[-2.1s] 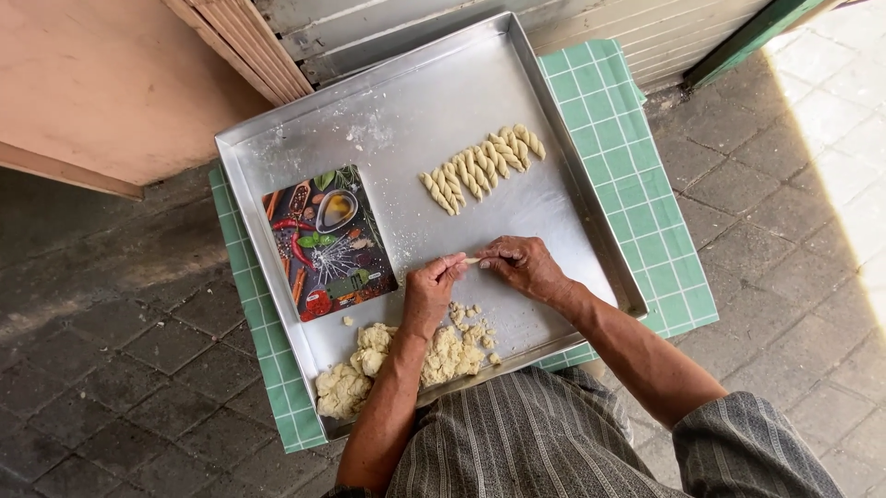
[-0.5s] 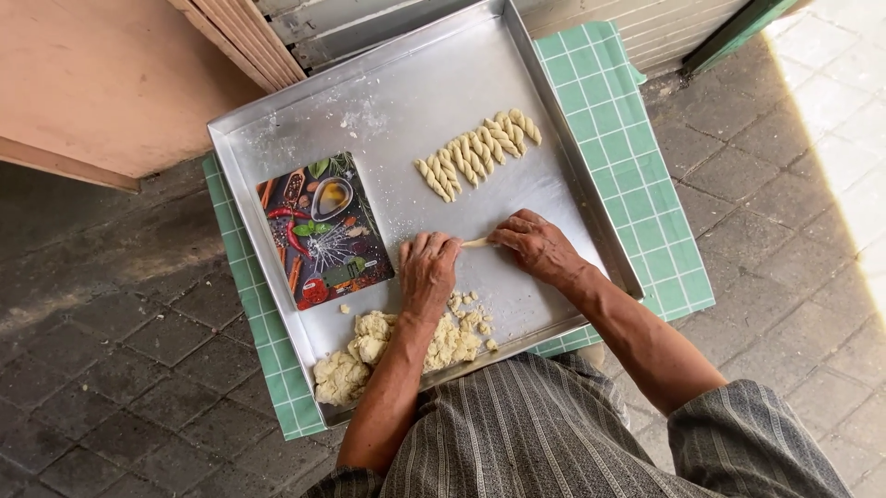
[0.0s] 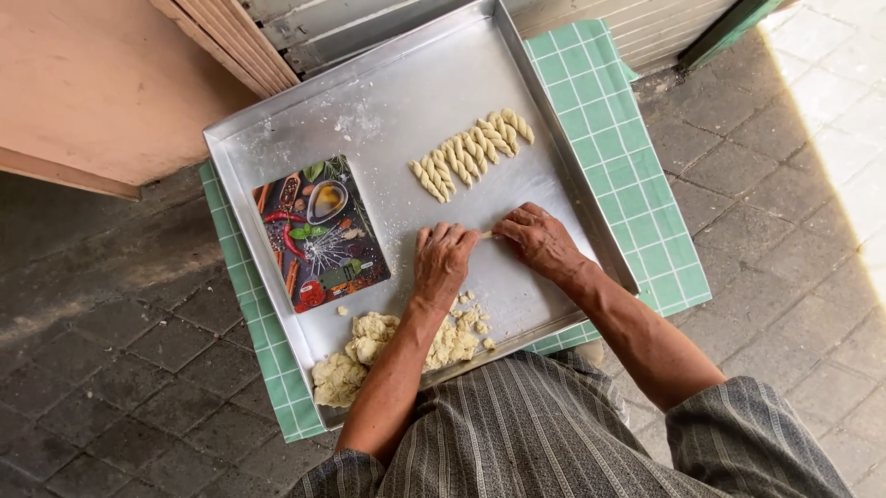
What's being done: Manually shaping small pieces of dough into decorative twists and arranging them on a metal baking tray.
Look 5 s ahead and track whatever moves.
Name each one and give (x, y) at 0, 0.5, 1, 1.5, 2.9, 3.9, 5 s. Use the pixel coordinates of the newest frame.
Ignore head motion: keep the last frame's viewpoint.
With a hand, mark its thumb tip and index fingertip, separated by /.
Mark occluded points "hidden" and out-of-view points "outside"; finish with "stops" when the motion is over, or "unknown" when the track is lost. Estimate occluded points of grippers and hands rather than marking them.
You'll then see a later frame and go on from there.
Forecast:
right hand: (505, 233)/(495, 234) (500, 233)/(498, 235) (499, 230)/(495, 232) (492, 232)/(494, 228) (512, 201)/(521, 175) (472, 199)/(481, 163) (477, 219)/(474, 206)

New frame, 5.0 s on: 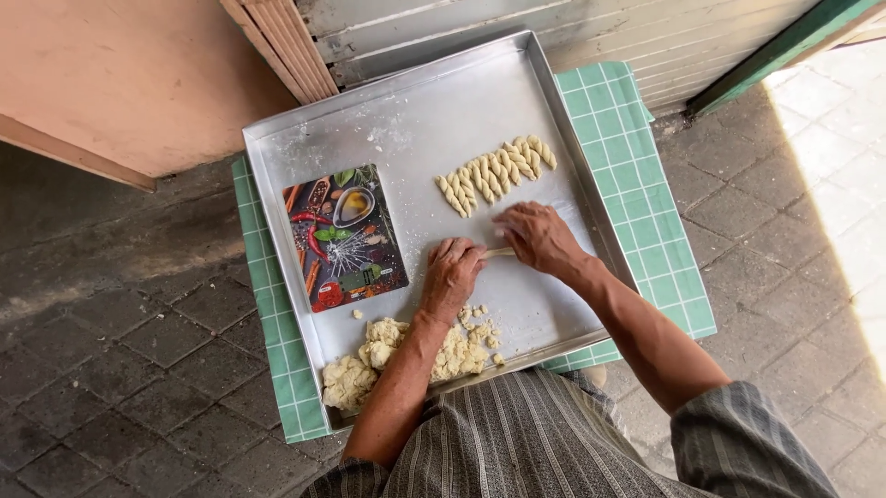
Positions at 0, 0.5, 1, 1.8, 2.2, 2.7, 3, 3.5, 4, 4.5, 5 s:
left hand: (488, 259)/(482, 251) (472, 264)/(469, 256) (468, 255)/(466, 257) (464, 257)/(458, 258) (477, 261)/(468, 259) (477, 268)/(472, 263) (473, 267)/(468, 265) (476, 266)/(469, 268) (482, 263)/(477, 264) (488, 257)/(485, 259) (494, 253)/(490, 257)
right hand: (497, 235)/(494, 222) (503, 251)/(496, 247) (483, 252)/(486, 251) (489, 258)/(486, 254) (480, 263)/(484, 258) (484, 261)/(488, 260) (484, 268)/(490, 264) (484, 263)/(492, 263) (496, 260)/(499, 260) (502, 255)/(499, 257) (510, 258)/(507, 255)

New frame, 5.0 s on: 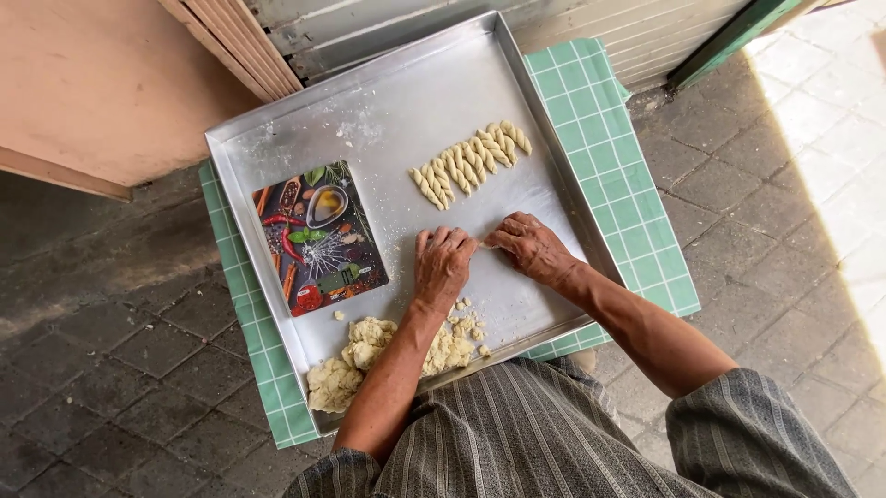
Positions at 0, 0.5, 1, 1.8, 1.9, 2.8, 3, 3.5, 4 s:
thin dough strand: (482, 243) (491, 246) (495, 235) (485, 236) (485, 236) (456, 242) (450, 247) (457, 244) (464, 234)
left hand: (473, 243)/(470, 247) (480, 242)/(479, 248) (483, 241)/(482, 245) (472, 240)/(469, 239) (473, 241)/(468, 237) (452, 247)/(449, 241) (441, 252)/(438, 250) (451, 260)/(444, 248) (456, 245)/(453, 238)
right hand: (489, 248)/(486, 245) (505, 248)/(500, 244) (509, 244)/(506, 239) (501, 234)/(496, 235) (502, 233)/(495, 233) (462, 238)/(461, 241) (465, 241)/(462, 241) (475, 240)/(470, 239) (482, 238)/(478, 237)

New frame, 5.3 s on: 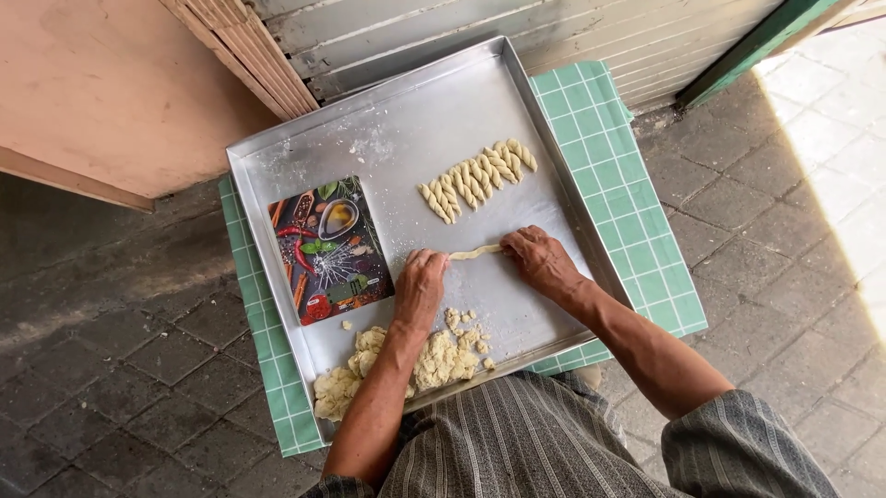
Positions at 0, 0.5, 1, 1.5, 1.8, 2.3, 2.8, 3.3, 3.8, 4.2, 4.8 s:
left hand: (445, 266)/(445, 263) (459, 260)/(454, 261) (468, 267)/(465, 237) (468, 257)/(463, 255) (472, 264)/(466, 263) (466, 264)/(458, 257) (461, 268)/(459, 265) (453, 262)/(447, 260) (460, 270)/(457, 261) (455, 262)/(452, 260) (454, 266)/(447, 254)
right hand: (504, 251)/(501, 248) (494, 245)/(492, 247) (477, 268)/(482, 231) (480, 255)/(478, 249) (479, 257)/(475, 261) (482, 260)/(482, 255) (481, 262)/(475, 262) (492, 255)/(488, 251) (492, 257)/(491, 257) (491, 254)/(491, 256) (496, 253)/(492, 248)

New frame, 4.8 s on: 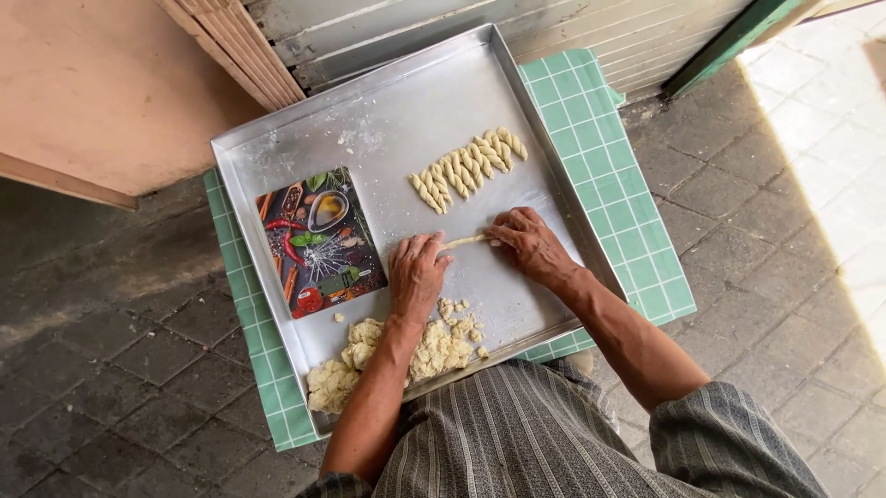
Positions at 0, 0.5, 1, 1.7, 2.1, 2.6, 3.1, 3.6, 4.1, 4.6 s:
right hand: (490, 240)/(486, 235) (497, 234)/(491, 232) (495, 228)/(490, 226) (507, 225)/(500, 226) (512, 219)/(508, 222) (501, 233)/(503, 226) (508, 231)/(503, 231) (485, 239)/(484, 227) (500, 231)/(498, 229) (508, 225)/(503, 218)

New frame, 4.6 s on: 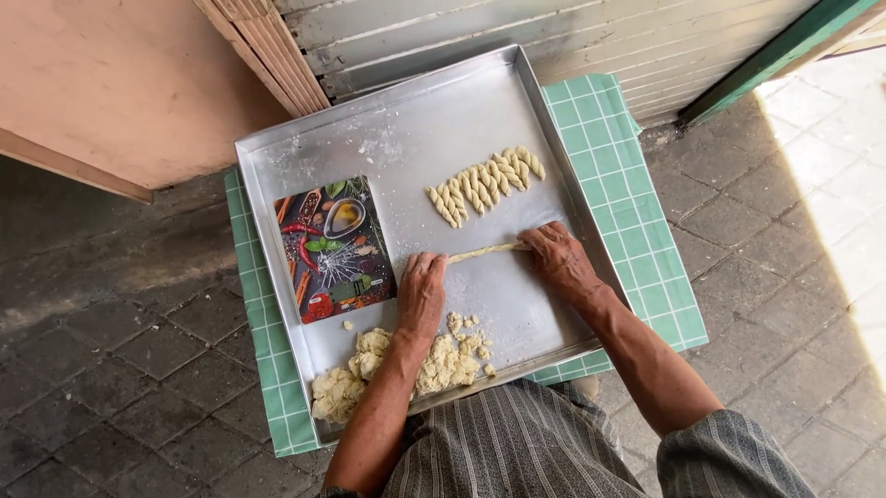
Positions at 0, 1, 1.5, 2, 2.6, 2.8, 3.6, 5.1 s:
left hand: (442, 267)/(445, 259) (464, 262)/(461, 255) (469, 259)/(463, 253) (457, 259)/(455, 261) (473, 256)/(469, 250) (469, 258)/(469, 254) (460, 262)/(457, 256) (472, 271)/(469, 264)
right hand: (521, 245)/(516, 237) (505, 247)/(503, 242) (506, 252)/(504, 246) (481, 256)/(479, 257) (500, 248)/(490, 249) (500, 246)/(487, 248) (492, 252)/(484, 238) (486, 258)/(484, 261)

